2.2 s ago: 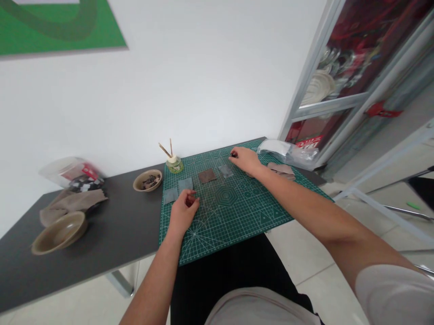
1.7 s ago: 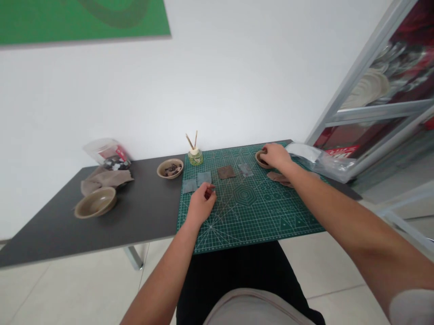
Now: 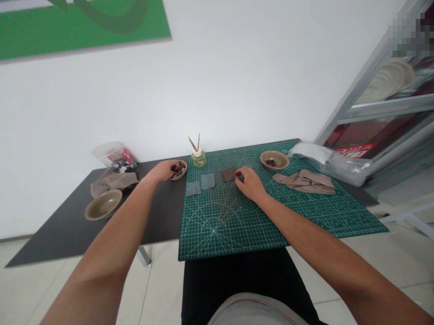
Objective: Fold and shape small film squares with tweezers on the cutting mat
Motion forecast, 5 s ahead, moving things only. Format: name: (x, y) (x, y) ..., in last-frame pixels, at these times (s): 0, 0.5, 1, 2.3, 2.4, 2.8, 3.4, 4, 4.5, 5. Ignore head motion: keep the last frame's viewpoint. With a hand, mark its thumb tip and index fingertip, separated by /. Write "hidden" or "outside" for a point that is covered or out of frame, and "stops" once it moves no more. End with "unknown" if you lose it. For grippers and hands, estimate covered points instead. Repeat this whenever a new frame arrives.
gray film square: (241, 178) (241, 178) hidden (249, 176) (250, 178) (234, 182) (230, 185) (229, 188) (230, 193) (223, 194)
small dark brown piece: hidden (175, 167) (205, 186) (225, 191) (225, 192) (221, 194) stops
left hand: (174, 174)/(178, 171) (175, 171)/(176, 170) (208, 192)/(207, 187) (231, 195)/(228, 189) (229, 194)/(227, 191) (227, 195)/(219, 192) (224, 193)/(218, 192) (223, 192)/(218, 191) (227, 196)/(223, 198) (223, 196)/(222, 195)
right hand: (237, 178)/(234, 176) (239, 176)/(236, 174) (239, 173)/(238, 166) (246, 175)/(245, 175) (243, 178)/(243, 179) (230, 188)/(233, 174) (233, 193)/(227, 178) (231, 189)/(233, 190) (228, 195)/(221, 191) (228, 198)/(216, 189)

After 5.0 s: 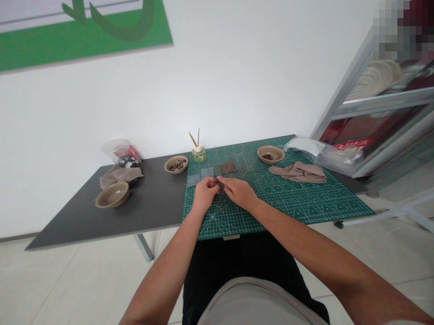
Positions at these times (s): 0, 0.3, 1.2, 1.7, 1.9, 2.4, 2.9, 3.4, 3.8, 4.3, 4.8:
gray film square: (221, 184) (218, 179) (218, 178) (218, 179) (218, 179) (216, 179) (218, 179) (221, 182) (219, 180) (226, 175) (216, 179)
right hand: (225, 187)/(215, 179) (224, 189)/(212, 181) (223, 188)/(214, 181) (224, 187)/(215, 179) (224, 187)/(215, 179) (224, 187)/(214, 180) (225, 187)/(215, 179) (226, 186)/(218, 178) (226, 186)/(217, 178) (230, 179)/(222, 171) (224, 188)/(213, 181)

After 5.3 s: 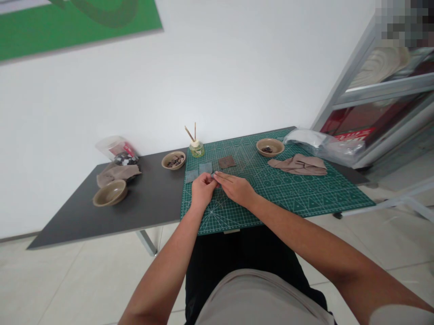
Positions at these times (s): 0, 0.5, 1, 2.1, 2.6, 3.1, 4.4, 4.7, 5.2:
gray film square: (214, 175) (215, 174) (219, 176) (215, 175) (216, 175) (231, 170) (226, 176) stops
left hand: (216, 179)/(214, 185) (216, 177)/(215, 182) (218, 176)/(215, 179) (216, 180)/(214, 182) (216, 180)/(215, 179) (219, 176)/(219, 172) (218, 180)/(220, 177) stops
right hand: (223, 183)/(211, 177) (224, 182)/(215, 175) (224, 182)/(215, 173) (224, 184)/(214, 176) (224, 183)/(214, 176) (231, 172)/(225, 168) (223, 179)/(220, 178) stops

